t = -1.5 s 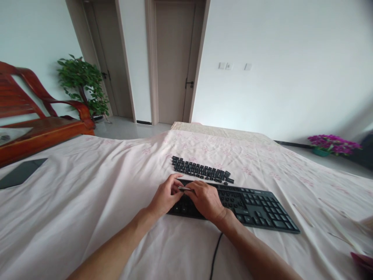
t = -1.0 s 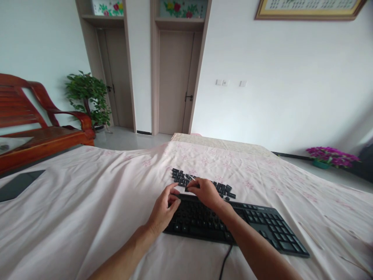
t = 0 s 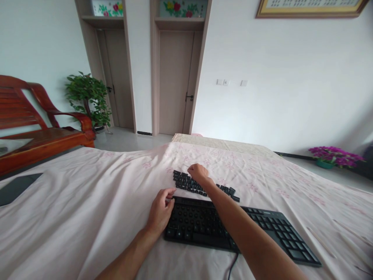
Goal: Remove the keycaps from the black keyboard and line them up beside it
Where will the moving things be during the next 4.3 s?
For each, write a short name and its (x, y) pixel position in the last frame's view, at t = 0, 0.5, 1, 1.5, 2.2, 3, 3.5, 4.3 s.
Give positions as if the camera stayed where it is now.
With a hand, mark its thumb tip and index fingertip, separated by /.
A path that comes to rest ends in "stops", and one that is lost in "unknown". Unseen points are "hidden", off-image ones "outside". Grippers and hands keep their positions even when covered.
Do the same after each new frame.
metal wire keycap puller: (198, 190) (202, 190) (205, 207) (203, 210) (212, 212) (195, 213) (192, 215) hidden
black keycap: hidden hidden hidden hidden (198, 219) (190, 213) (187, 214) (190, 174)
left hand: (171, 199)/(176, 190) (180, 206)/(188, 203) (195, 224)/(195, 224) (194, 229)/(191, 231) (191, 221)/(194, 214) (191, 217)/(188, 191) (193, 214)/(187, 191) (177, 205)/(178, 191)
right hand: (190, 170)/(189, 172) (199, 190)/(191, 192) (198, 212)/(192, 218) (194, 219)/(191, 228) (207, 209)/(198, 208) (196, 215)/(191, 213) (196, 215)/(192, 213) (193, 174)/(192, 173)

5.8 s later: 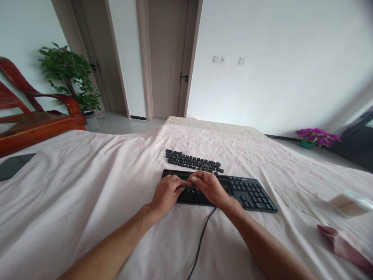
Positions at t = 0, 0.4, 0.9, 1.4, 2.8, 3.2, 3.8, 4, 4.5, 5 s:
metal wire keycap puller: (196, 175) (197, 177) (195, 179) (209, 178) hidden hidden (197, 146) (213, 163) (205, 175) (204, 178)
black keycap: hidden hidden hidden (192, 189) (188, 151) (184, 152) stops
left hand: (183, 187)/(189, 185) (185, 190)/(186, 191) (187, 191)/(186, 194) (190, 190)/(190, 191) (180, 186)/(184, 175) (180, 186)/(186, 177) (181, 186)/(186, 178) (182, 188)/(187, 179) (191, 194)/(192, 192) (193, 194)/(192, 196)
right hand: (192, 177)/(188, 182) (188, 181)/(186, 188) (186, 182)/(186, 190) (197, 181)/(192, 192) (190, 152)/(190, 151) (187, 152)/(186, 152) (192, 146)/(187, 153) (200, 164)/(196, 166) (197, 179)/(194, 186) (196, 185)/(193, 194)

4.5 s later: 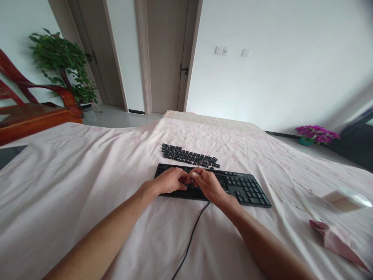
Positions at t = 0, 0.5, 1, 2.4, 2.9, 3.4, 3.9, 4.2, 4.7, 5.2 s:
metal wire keycap puller: (199, 169) (198, 172) (204, 179) hidden hidden (192, 139) (212, 163) (207, 168) (204, 173) (217, 176)
black keycap: hidden hidden (188, 178) (189, 147) (183, 147) stops
left hand: (184, 188)/(186, 186) (187, 188)/(186, 190) (188, 182)/(190, 179) (183, 178)/(184, 160) (183, 178)/(186, 162) (183, 178)/(187, 164) (184, 181)/(191, 174) (185, 183)/(191, 181) (192, 187)/(190, 189) (195, 186)/(195, 189)
right hand: (191, 173)/(188, 180) (189, 179)/(186, 188) (194, 178)/(186, 178) (192, 147)/(191, 147) (186, 147)/(185, 147) (188, 138)/(186, 144) (201, 165)/(195, 168) (196, 172)/(192, 181) (193, 177)/(188, 187) (205, 175)/(198, 189)

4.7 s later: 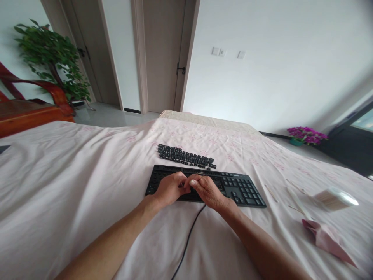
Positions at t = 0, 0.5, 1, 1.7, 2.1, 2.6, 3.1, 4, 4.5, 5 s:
metal wire keycap puller: (201, 175) (214, 178) (216, 173) (209, 168) (205, 166) (199, 160) hidden hidden (201, 143) (210, 171)
black keycap: hidden (194, 188) (206, 207) (206, 207) (195, 179) (188, 171) (191, 152) (185, 149) stops
left hand: (188, 189)/(187, 191) (192, 188)/(192, 191) (186, 184)/(191, 181) (187, 184)/(191, 184) (191, 181)/(193, 180) (186, 171)/(187, 175) (186, 175)/(187, 171) (186, 180)/(191, 176) (185, 181)/(190, 177) (187, 183)/(192, 180)
right hand: (190, 180)/(185, 189) (202, 178)/(195, 191) (207, 170)/(197, 167) (209, 211)/(206, 211) (199, 179)/(193, 177) (191, 171)/(186, 170) (193, 153)/(192, 153) (186, 149)/(186, 149) (195, 142)/(190, 150) (206, 172)/(201, 176)

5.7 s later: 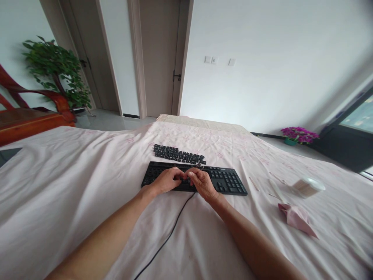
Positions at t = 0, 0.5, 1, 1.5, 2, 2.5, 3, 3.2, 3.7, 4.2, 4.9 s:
metal wire keycap puller: (196, 167) (193, 168) (193, 167) (195, 169) (198, 170) (189, 169) (190, 166) (194, 154) hidden hidden (196, 162)
black keycap: hidden hidden hidden hidden (186, 176) (184, 169) (185, 167) (188, 155) (182, 148) (181, 147) (179, 148)
left hand: (180, 181)/(186, 180) (184, 181)/(182, 182) (183, 181)/(183, 182) (184, 182)/(184, 182) (183, 181)/(186, 179) (180, 176)/(182, 162) (180, 174)/(180, 160) (179, 174)/(181, 162) (179, 174)/(183, 165) (179, 174)/(184, 166) (180, 176)/(186, 172)
right hand: (189, 172)/(186, 179) (183, 173)/(181, 180) (183, 170)/(182, 177) (189, 170)/(186, 177) (192, 169)/(187, 176) (189, 170)/(184, 167) (187, 170)/(186, 169) (189, 156)/(188, 156) (184, 148)/(184, 148) (183, 148)/(183, 149) (194, 161)/(193, 161)

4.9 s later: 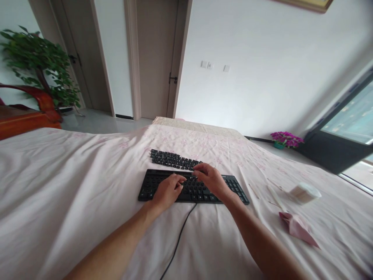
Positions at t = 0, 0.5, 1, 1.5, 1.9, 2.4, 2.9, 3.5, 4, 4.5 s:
metal wire keycap puller: (198, 171) (199, 175) (200, 181) (208, 184) (196, 186) (191, 182) (196, 173) hidden hidden (198, 152)
black keycap: hidden hidden hidden hidden (190, 186) (188, 181) (191, 175) (183, 154) stops
left hand: (180, 187)/(186, 182) (184, 189)/(190, 188) (189, 193)/(189, 192) (191, 192)/(191, 191) (186, 189)/(190, 181) (185, 184)/(186, 174) (184, 182)/(184, 173) (183, 187)/(189, 181) stops
right hand: (195, 170)/(194, 170) (194, 180)/(191, 187) (194, 183)/(190, 191) (201, 185)/(194, 191) (199, 187)/(192, 186) (192, 182)/(192, 184) (192, 174)/(194, 177) (186, 153)/(186, 154) (185, 155)/(185, 155) (189, 149)/(190, 159)

